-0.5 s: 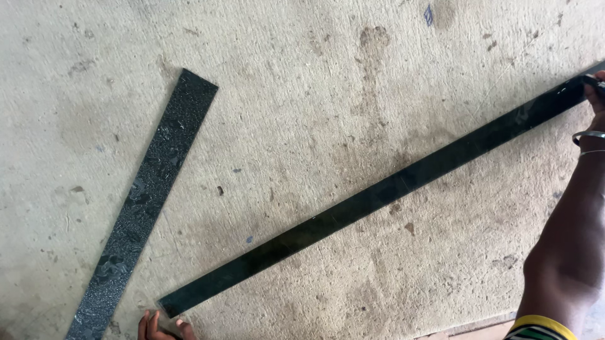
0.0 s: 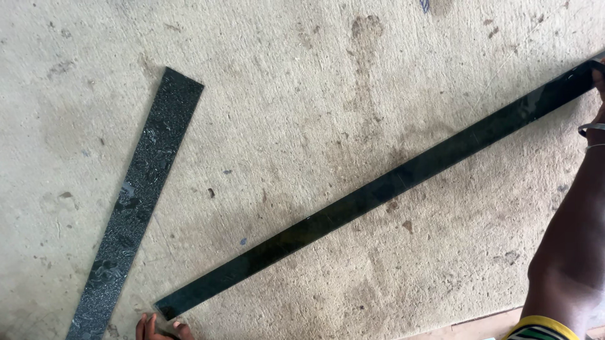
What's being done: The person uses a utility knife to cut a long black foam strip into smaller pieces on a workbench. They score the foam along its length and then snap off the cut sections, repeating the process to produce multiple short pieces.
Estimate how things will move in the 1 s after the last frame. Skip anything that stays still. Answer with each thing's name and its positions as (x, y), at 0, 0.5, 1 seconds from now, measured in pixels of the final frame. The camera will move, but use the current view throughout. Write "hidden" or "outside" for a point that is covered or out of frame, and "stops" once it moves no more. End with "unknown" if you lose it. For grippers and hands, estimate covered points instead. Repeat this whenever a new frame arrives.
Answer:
utility knife with blue handle: hidden (599, 77) (597, 96)

